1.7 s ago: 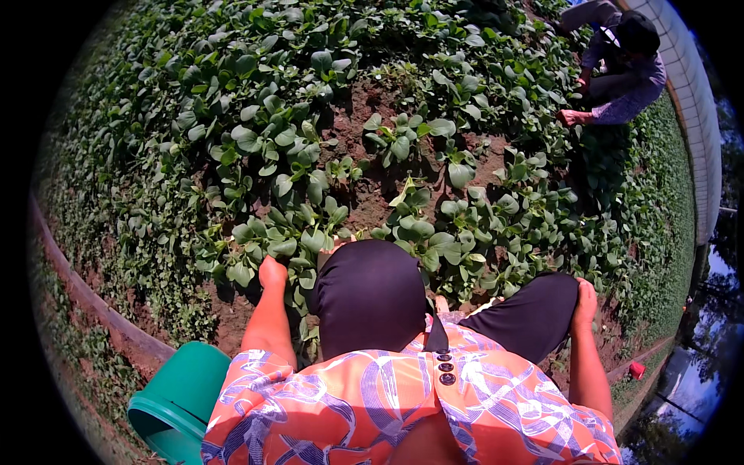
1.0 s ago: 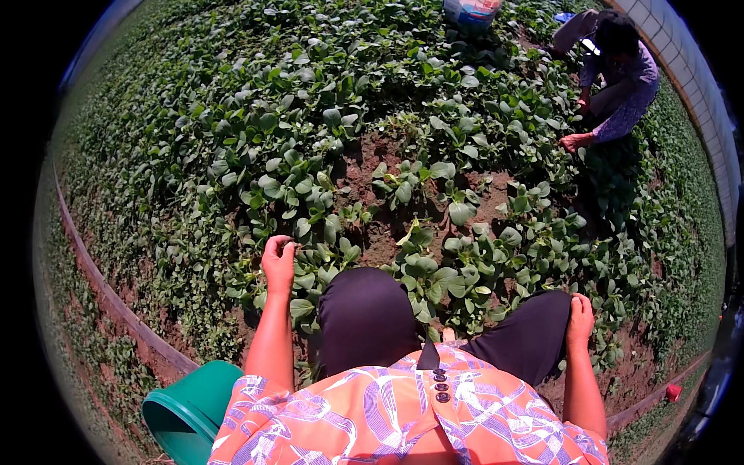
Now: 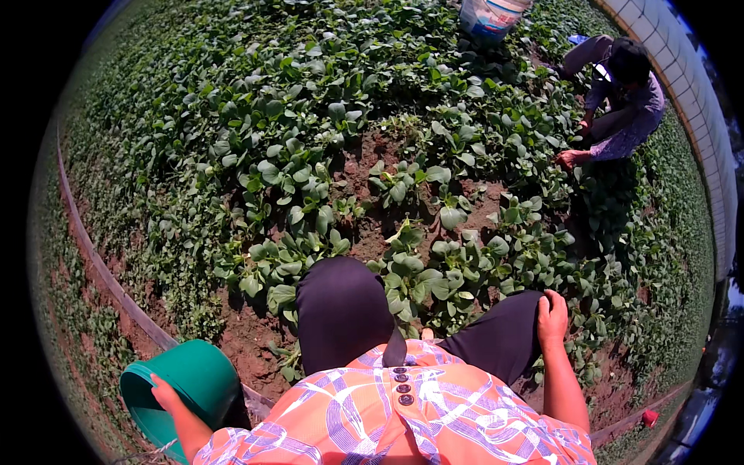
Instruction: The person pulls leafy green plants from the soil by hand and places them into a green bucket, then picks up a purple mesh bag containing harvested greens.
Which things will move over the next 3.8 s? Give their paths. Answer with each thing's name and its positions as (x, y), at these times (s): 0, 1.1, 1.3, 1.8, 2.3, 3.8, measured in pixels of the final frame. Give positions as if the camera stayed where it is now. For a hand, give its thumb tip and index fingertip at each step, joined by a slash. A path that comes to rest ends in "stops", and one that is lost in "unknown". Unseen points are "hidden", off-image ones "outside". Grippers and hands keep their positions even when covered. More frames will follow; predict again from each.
small wooden stool with purple padded seat: hidden (413, 336) (413, 336) (405, 363) (422, 272) (391, 223)
left hand: (154, 370)/(158, 384) (355, 284)/(354, 283) (353, 285)/(351, 285) (352, 289)/(350, 290) (332, 347)/(330, 346) (315, 310)/(299, 261)
right hand: (547, 300)/(551, 294) (562, 350)/(563, 339) (541, 357)/(542, 340) (442, 389)/(438, 377) (492, 292)/(481, 278) (607, 296)/(599, 292)

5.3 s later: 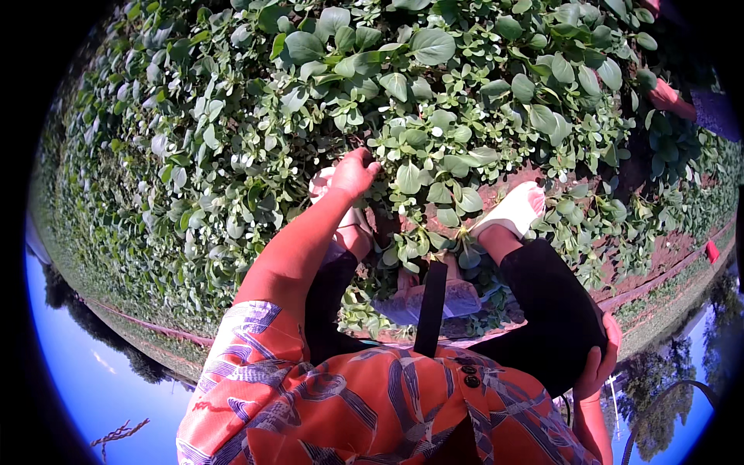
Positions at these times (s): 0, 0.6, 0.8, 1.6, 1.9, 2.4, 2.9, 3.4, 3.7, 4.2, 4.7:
bunch of leafy weeds with roots: hidden hidden hidden hidden hidden hidden (365, 141) (371, 145) (374, 147) (380, 151) (387, 138)
left hand: (379, 166)/(370, 160) (431, 187)/(427, 172) (427, 199)/(429, 183) (369, 151)/(359, 145) (368, 144)/(360, 142) (370, 138)/(361, 135) (374, 137)/(363, 141) (385, 138)/(379, 140) (379, 134)/(373, 137) (385, 144)/(383, 143) (397, 147)/(389, 146)
right hand: (597, 348)/(609, 320) (597, 348)/(613, 315) (600, 347)/(616, 313) (583, 375)/(602, 346) stops

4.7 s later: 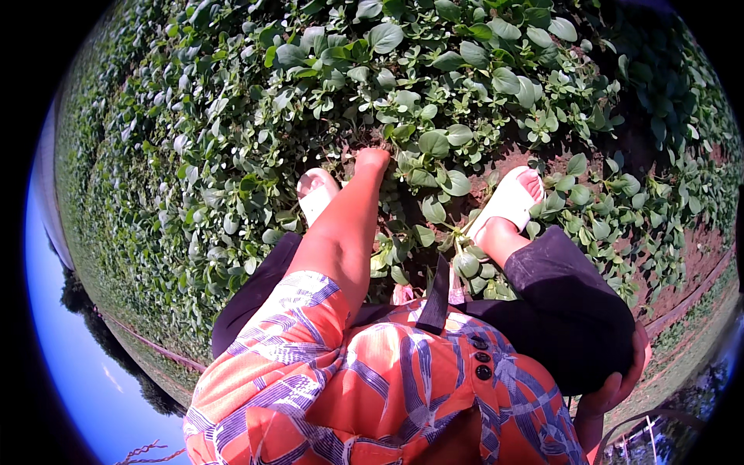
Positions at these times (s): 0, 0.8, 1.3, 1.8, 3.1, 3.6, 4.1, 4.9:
bunch of leafy weeds with roots: (377, 149) (365, 171) (378, 170) (378, 160) (387, 155) (366, 160) (352, 160) (346, 166)
left hand: (386, 155)/(380, 158) (352, 156)/(355, 159) (390, 170)/(378, 174) (385, 172)/(378, 177) (411, 172)/(406, 166) (377, 149)/(379, 142) (350, 182)/(346, 175) (341, 178)/(340, 179)

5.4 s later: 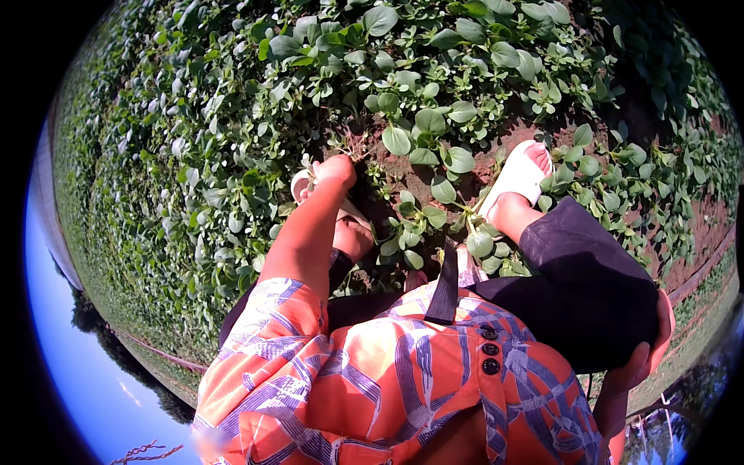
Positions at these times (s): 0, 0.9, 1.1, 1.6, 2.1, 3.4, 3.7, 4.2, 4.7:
bunch of leafy weeds with roots: (346, 153) (346, 151) (350, 148) (349, 142) (362, 141) (422, 172) (426, 172) (441, 153) (643, 53)
left hand: (345, 172)/(344, 170) (360, 169)/(355, 173) (362, 168)/(357, 171) (365, 156)/(359, 162) (374, 165)/(366, 165) (441, 181)/(434, 179) (446, 179)/(432, 179) (447, 152)/(442, 148) (614, 87)/(604, 66)

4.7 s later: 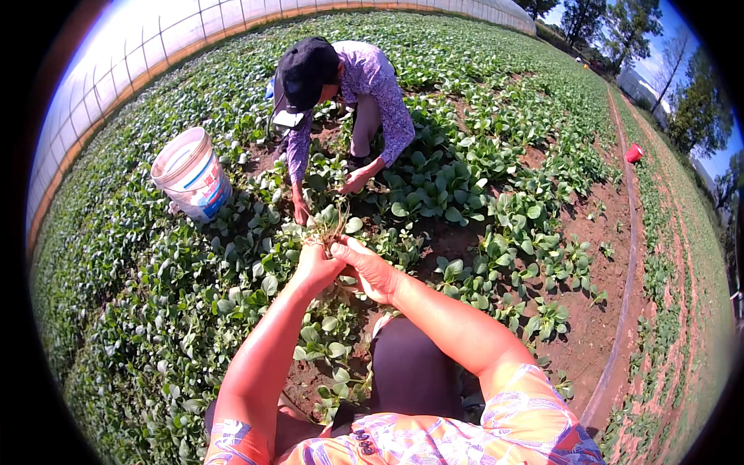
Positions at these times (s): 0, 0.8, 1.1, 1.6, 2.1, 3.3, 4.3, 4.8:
bunch of leafy weeds with roots: (327, 236) (381, 267) (423, 251) (482, 261) (484, 263) (477, 268) (474, 271) (470, 274)
left hand: (340, 257)/(339, 251) (210, 359)/(211, 354) (264, 397)/(262, 392) (270, 386)/(267, 386) (265, 387)/(263, 388) (272, 394)/(268, 392) (271, 345)/(267, 345) (270, 349)/(269, 349)
right hand: (335, 246)/(330, 237) (369, 240)/(368, 238) (422, 226)/(421, 225) (483, 237)/(479, 241) (485, 238)/(482, 242) (481, 244)/(479, 247) (479, 246)/(477, 250) (472, 246)/(472, 251)

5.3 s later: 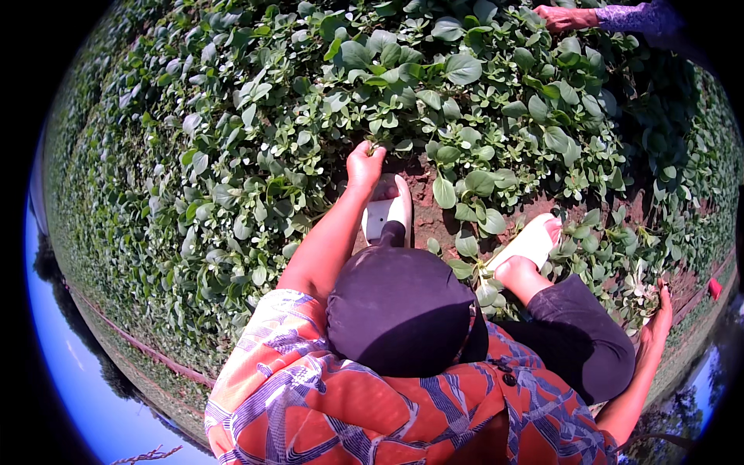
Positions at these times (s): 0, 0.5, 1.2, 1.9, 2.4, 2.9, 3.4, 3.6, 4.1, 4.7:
bunch of leafy weeds with roots: (641, 288) (641, 289) (641, 286) (642, 285) (642, 285) (641, 283) (533, 226) (465, 203) (495, 181) (508, 192)
small leafy weed sprig: (375, 137) (383, 153) (389, 144) (363, 115) (361, 115) (350, 115) (351, 119) (410, 135) (453, 152) hidden
left hand: (384, 149)/(381, 148) (383, 166)/(381, 158) (410, 177)/(415, 166) (369, 132)/(370, 131) (371, 134)/(371, 135) (367, 134)/(362, 124) (351, 130)/(346, 120) (407, 152)/(406, 140) (490, 200)/(495, 183) (407, 115)/(410, 105)
right hand: (667, 286)/(659, 278) (668, 287)/(660, 279) (666, 284)/(659, 275) (667, 282)/(659, 275) (668, 279)/(660, 272) (666, 282)/(659, 274) (553, 194)/(545, 183) (481, 171)/(472, 166) (499, 160)/(480, 163) (527, 172)/(513, 170)

